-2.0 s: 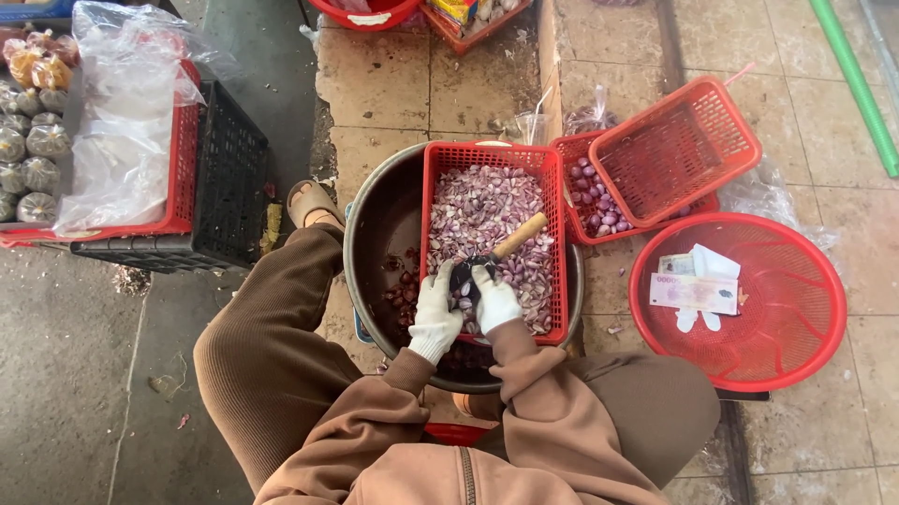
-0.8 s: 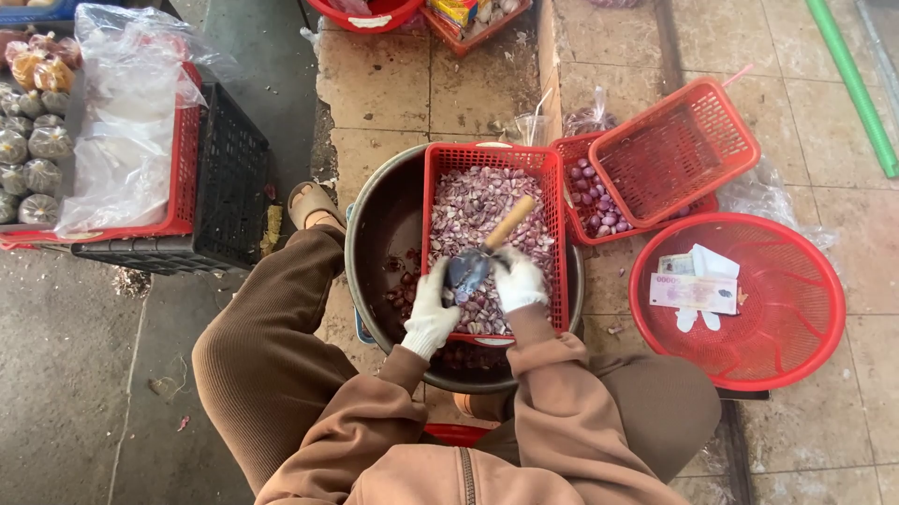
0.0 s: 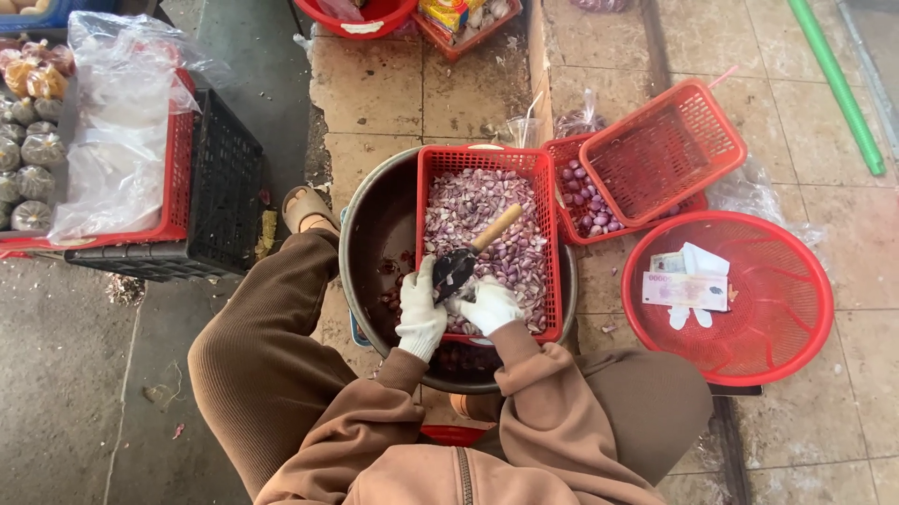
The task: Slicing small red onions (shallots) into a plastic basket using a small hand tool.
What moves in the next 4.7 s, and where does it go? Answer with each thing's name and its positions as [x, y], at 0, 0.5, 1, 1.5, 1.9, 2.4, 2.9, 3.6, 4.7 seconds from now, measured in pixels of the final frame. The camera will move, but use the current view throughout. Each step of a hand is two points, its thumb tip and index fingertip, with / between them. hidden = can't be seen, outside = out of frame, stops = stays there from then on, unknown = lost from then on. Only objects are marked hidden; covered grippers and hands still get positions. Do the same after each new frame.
left hand: [441, 294]/[430, 259] [442, 298]/[433, 254] [455, 310]/[449, 262] [455, 308]/[445, 263] [447, 307]/[441, 266] [438, 289]/[425, 255] [459, 297]/[448, 259] [449, 301]/[441, 259] [444, 300]/[435, 259]
right hand: [455, 295]/[465, 292] [519, 256]/[519, 249] [475, 264]/[477, 276] [465, 258]/[469, 276] [461, 267]/[477, 287] [526, 244]/[526, 235] [475, 261]/[470, 261] [459, 262]/[463, 280] [454, 276]/[464, 294]

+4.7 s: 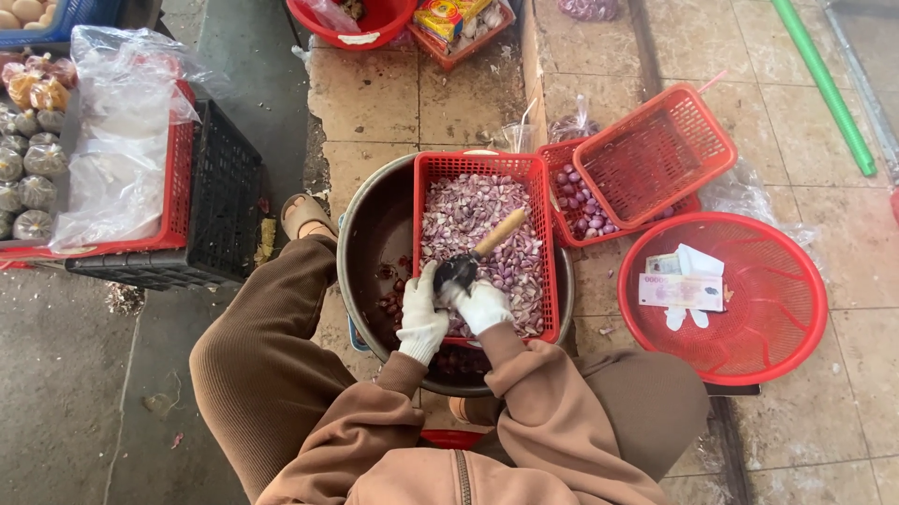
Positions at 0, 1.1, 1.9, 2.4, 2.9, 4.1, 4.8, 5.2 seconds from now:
wooden-handled slicer with dark blade: [472, 258] [458, 246] [485, 260] stops
left hand: [440, 304]/[431, 263] [439, 294]/[424, 253] [460, 307]/[445, 265] [449, 312]/[443, 265] [460, 306]/[445, 266] stops
right hand: [450, 280]/[460, 298] [510, 237]/[510, 231] [472, 266]/[488, 275] [462, 266]/[470, 277] [458, 270]/[475, 286] [468, 264]/[472, 267] [459, 268]/[468, 286] [462, 267]/[471, 282]

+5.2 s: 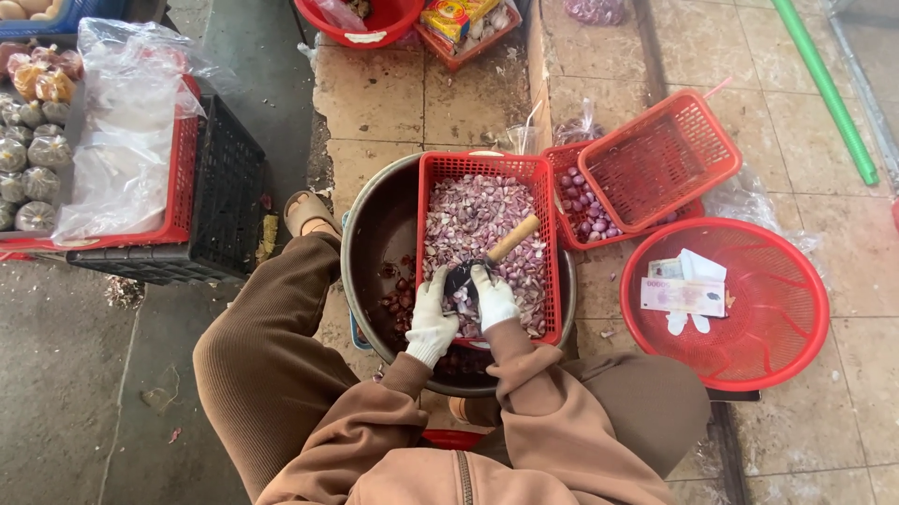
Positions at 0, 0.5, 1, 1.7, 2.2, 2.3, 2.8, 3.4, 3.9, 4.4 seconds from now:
wooden-handled slicer with dark blade: [483, 261] [479, 256] [468, 249] [493, 262] [495, 263] [489, 265] [484, 261] [475, 256] [499, 266] [493, 262]
left hand: [458, 308]/[442, 267] [446, 295]/[435, 260] [444, 284]/[428, 258] [454, 309]/[453, 265] [455, 308]/[455, 266] [452, 309]/[452, 266] [448, 294]/[442, 265] [448, 304]/[440, 262] [458, 316]/[455, 267] [458, 312]/[452, 264]
right hand: [464, 267]/[473, 282] [455, 280]/[468, 292] [516, 274]/[516, 264] [475, 273]/[473, 291] [464, 270]/[484, 279] [464, 277]/[478, 286] [470, 271]/[478, 284] [510, 251]/[511, 248] [472, 268]/[477, 286] [467, 273]/[476, 283]

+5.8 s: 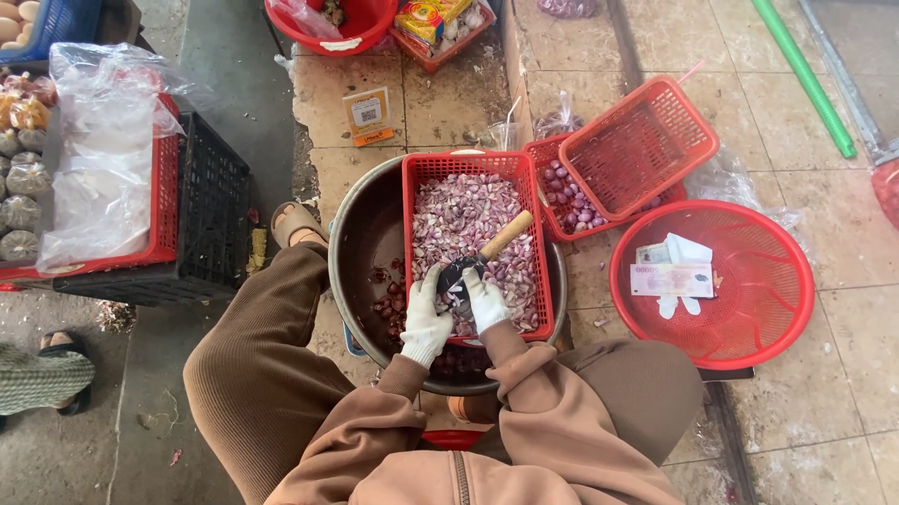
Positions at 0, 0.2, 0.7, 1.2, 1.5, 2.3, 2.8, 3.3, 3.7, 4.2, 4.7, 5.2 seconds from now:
wooden-handled slicer with dark blade: [476, 260] [479, 261] [484, 268] [474, 256] [468, 258] [442, 248] [474, 255] [475, 259] [458, 255] [449, 247] [479, 261] [477, 260]
left hand: [441, 309]/[434, 266] [446, 312]/[437, 268] [448, 315]/[444, 270] [442, 313]/[424, 254] [441, 314]/[420, 253] [437, 292]/[414, 255] [464, 306]/[444, 261] [442, 308]/[433, 263] [436, 291]/[419, 261] [427, 295]/[412, 254] [445, 308]/[438, 263] [443, 313]/[439, 265]
right hand: [454, 273]/[461, 289] [464, 271]/[469, 280] [467, 266]/[480, 265] [444, 303]/[466, 289] [445, 305]/[465, 290] [482, 241]/[482, 240] [460, 272]/[464, 253] [459, 267]/[466, 270] [456, 310]/[454, 294] [490, 238]/[490, 231] [469, 272]/[466, 273] [455, 268]/[470, 281]

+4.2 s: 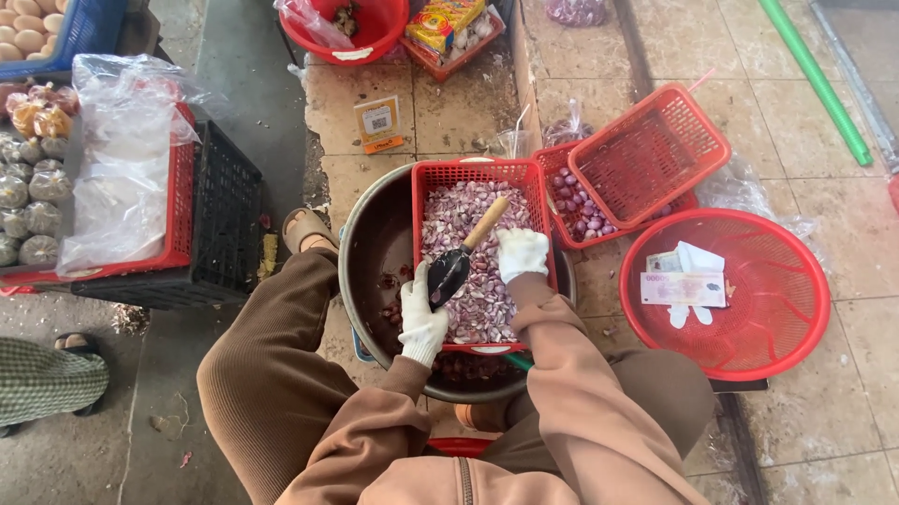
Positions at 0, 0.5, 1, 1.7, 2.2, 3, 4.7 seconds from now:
wooden-handled slicer with dark blade: [461, 255] [490, 269] [489, 268] [492, 271] [472, 264] [469, 256] [492, 271]
left hand: [438, 303]/[424, 262] [456, 316]/[450, 270] [454, 320]/[450, 273] [454, 319]/[450, 275] [444, 311]/[432, 268] [448, 308]/[437, 267] [457, 295]/[448, 273]
right hand: [502, 246]/[501, 239] [480, 280]/[477, 281] [466, 276]/[481, 289] [472, 281]/[484, 300] [506, 274]/[507, 267] [492, 264]/[493, 262] [480, 298]/[483, 288]

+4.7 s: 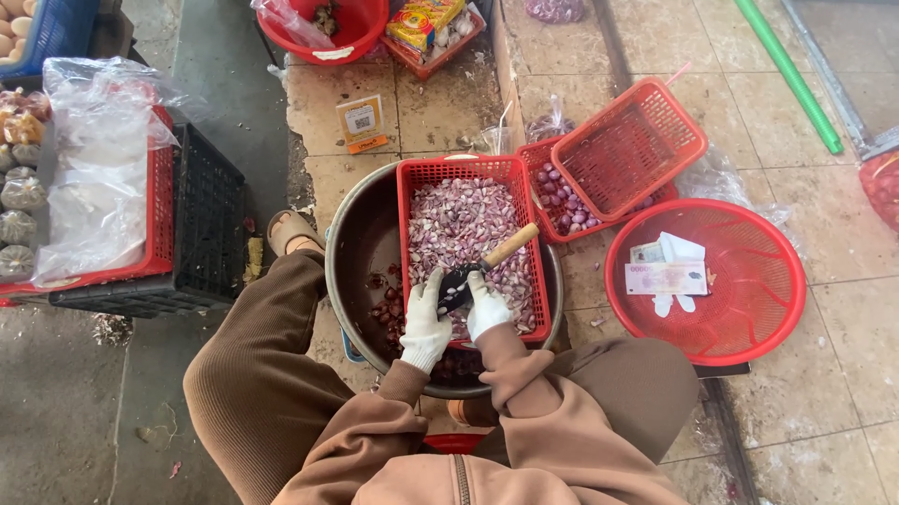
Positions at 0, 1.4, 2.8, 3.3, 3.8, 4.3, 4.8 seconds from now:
wooden-handled slicer with dark blade: [479, 268] [475, 264] [437, 254] [439, 249] [466, 262] stops
left hand: [446, 293]/[436, 271] [442, 313]/[431, 270] [420, 312]/[400, 269] [422, 307]/[403, 264] [439, 304]/[428, 268] [440, 318]/[430, 273] [435, 315]/[421, 271]
right hand: [468, 295]/[471, 285] [454, 277]/[462, 290] [474, 290]/[471, 272] [492, 229]/[490, 225] [448, 279]/[453, 280] [456, 269]/[460, 279] [451, 291]/[457, 304]

